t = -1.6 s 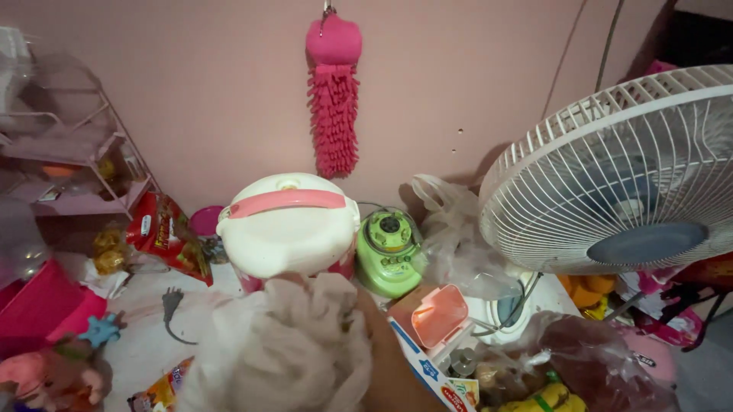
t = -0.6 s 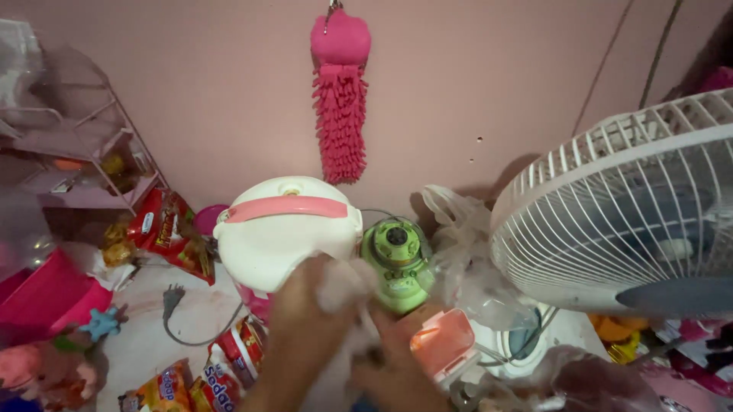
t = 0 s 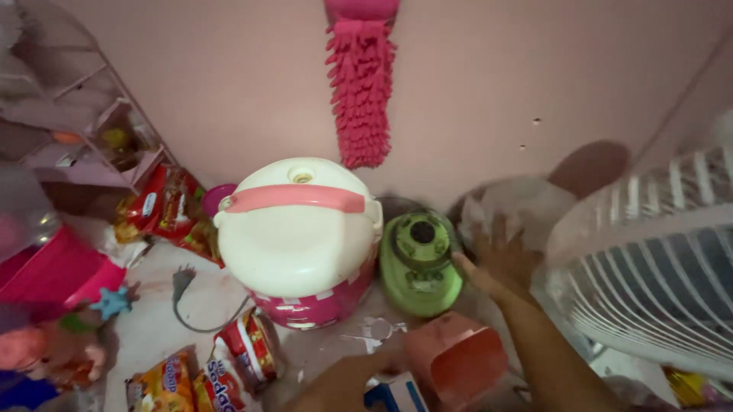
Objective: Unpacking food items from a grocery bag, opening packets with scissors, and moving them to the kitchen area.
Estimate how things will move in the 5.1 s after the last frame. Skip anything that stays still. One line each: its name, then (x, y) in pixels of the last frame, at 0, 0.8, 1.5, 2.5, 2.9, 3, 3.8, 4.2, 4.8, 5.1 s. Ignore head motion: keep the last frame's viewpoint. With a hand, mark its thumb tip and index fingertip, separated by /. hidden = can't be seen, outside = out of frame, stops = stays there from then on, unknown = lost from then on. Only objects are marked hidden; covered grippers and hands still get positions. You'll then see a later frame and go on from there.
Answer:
white plastic grocery bag: (518, 215) (493, 248) stops
blue formula box: (395, 396) outside outside outside outside outside outside outside outside outside
left hand: (407, 403)/(400, 335) (285, 397)/(277, 363) outside outside/(189, 397) outside/(175, 396) outside outside outside outside/(181, 393) outside/(171, 374)
right hand: (457, 256)/(475, 211) outside/(363, 372) outside outside (310, 377)/(312, 401) (307, 374)/(310, 396) (314, 364)/(321, 378) (286, 396)/(287, 385) outside outside

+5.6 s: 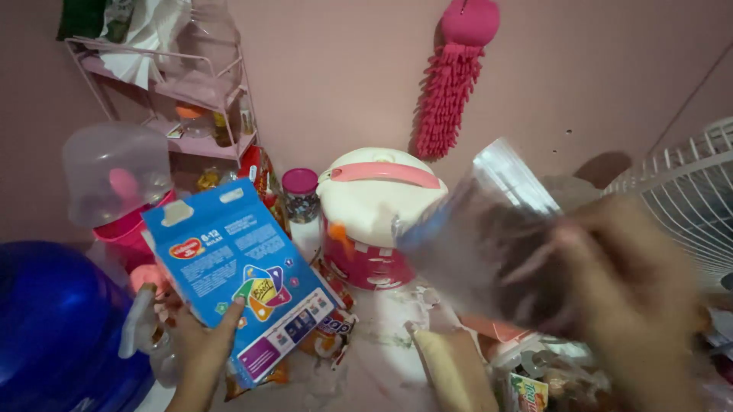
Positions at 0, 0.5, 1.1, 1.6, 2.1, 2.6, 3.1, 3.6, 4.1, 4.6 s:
blue formula box: (240, 280) (262, 305) (249, 310) stops
silver foil pouch: (493, 246) (397, 336) (409, 330) (409, 330) (417, 338) (356, 406) outside (378, 396) (405, 395) (414, 391)
pink plastic container: (490, 332) (490, 332) (490, 332) (516, 298) (495, 294) (402, 320) stops
black-handled scissors: outside outside outside outside outside outside outside outside (455, 404) (481, 402)
left hand: (241, 304)/(219, 298) (262, 329)/(222, 318) (380, 395)/(377, 350) (405, 383)/(395, 332) (396, 333)/(404, 325) (330, 401)/(337, 387) outside/(319, 404) (351, 387)/(364, 377) (384, 379)/(403, 368) (416, 373)/(415, 364)
right hand: (566, 238)/(563, 240) (420, 314)/(427, 321) (461, 317)/(460, 316) (492, 334)/(496, 328) (509, 342)/(500, 328) (417, 363)/(414, 363) unknown

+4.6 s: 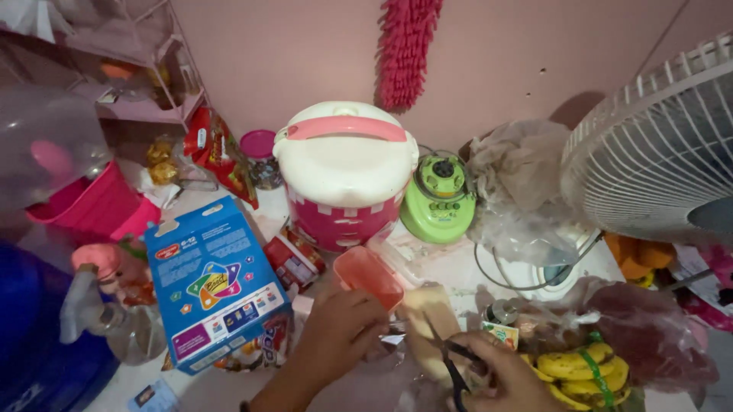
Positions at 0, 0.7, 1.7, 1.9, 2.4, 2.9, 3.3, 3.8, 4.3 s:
silver foil pouch: (384, 349) (395, 353) (385, 350) (381, 352) (370, 340) (368, 341) (365, 337) (360, 337) (355, 333)
black-handled scissors: (449, 355) (461, 374) (434, 366) (426, 357) (397, 339) (369, 330) (350, 320) (314, 301) (293, 288)
left hand: (382, 331)/(381, 323) (401, 345)/(403, 335) (405, 340)/(410, 326) (405, 336)/(409, 322) (369, 318)/(372, 304) (369, 321)/(369, 314) (367, 316)/(369, 306) (361, 307)/(363, 302) (355, 297)/(359, 292)
right hand: (458, 393)/(453, 340) (465, 394)/(444, 341) (450, 371)/(432, 346) (440, 365)/(423, 339) (428, 358)/(411, 333) (420, 352)/(395, 318) (410, 345)/(405, 327) (391, 338)/(385, 313) (377, 336)/(373, 315)

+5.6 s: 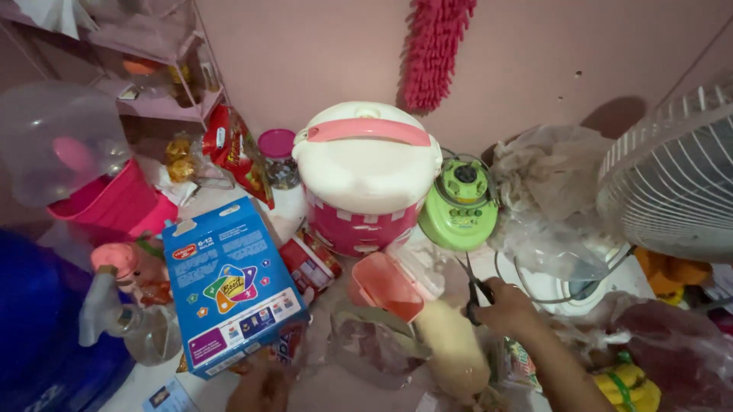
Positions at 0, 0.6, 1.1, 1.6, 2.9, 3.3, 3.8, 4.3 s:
silver foil pouch: (376, 347) (379, 340) (384, 344) (449, 329) (466, 351) (467, 347) (473, 338) (477, 339)
pink plastic container: (386, 287) (386, 287) (386, 287) (386, 287) (382, 311) (382, 308) (377, 312) (376, 315)
black-handled scissors: (474, 288) (470, 320) (488, 298) (488, 298) (488, 298) (488, 298) hidden hidden
left hand: (286, 372)/(281, 369) (346, 346)/(334, 295) (360, 359)/(357, 349) (411, 343)/(403, 303) (361, 310)/(356, 285) (365, 310)/(355, 282) stops
right hand: (466, 308)/(477, 292) (472, 316)/(471, 315) unknown

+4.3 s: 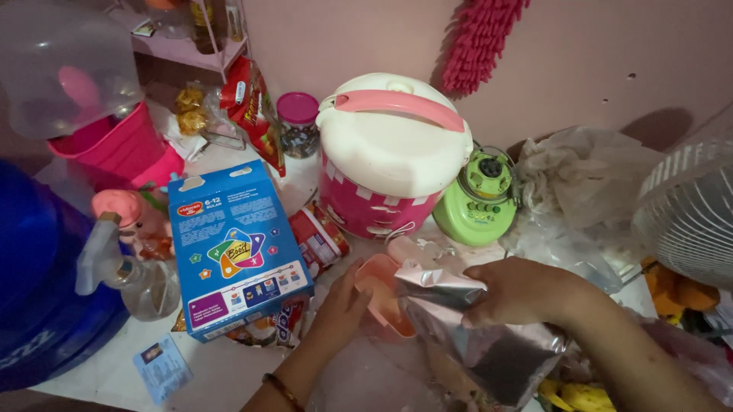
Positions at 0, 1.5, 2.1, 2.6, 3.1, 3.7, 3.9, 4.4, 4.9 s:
silver foil pouch: (483, 335) (471, 315) (470, 315) (468, 319) (457, 305) (477, 320) (487, 323) (476, 318) (483, 339)
right hand: (465, 325)/(460, 293) (462, 310)/(453, 276) (464, 310)/(452, 277) (465, 312)/(452, 282) (454, 302)/(444, 262) (475, 314)/(463, 266) (484, 316)/(474, 273) (472, 313)/(458, 269) (481, 341)/(476, 300)

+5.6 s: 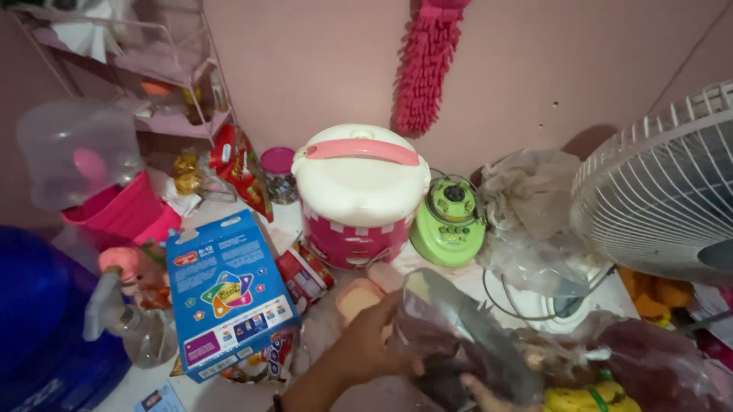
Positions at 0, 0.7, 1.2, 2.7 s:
silver foil pouch: (460, 343) (428, 316) (413, 305) (393, 302)
left hand: (421, 371)/(428, 299) (413, 351)/(372, 289) (368, 309)/(358, 286) (341, 270)/(350, 285)

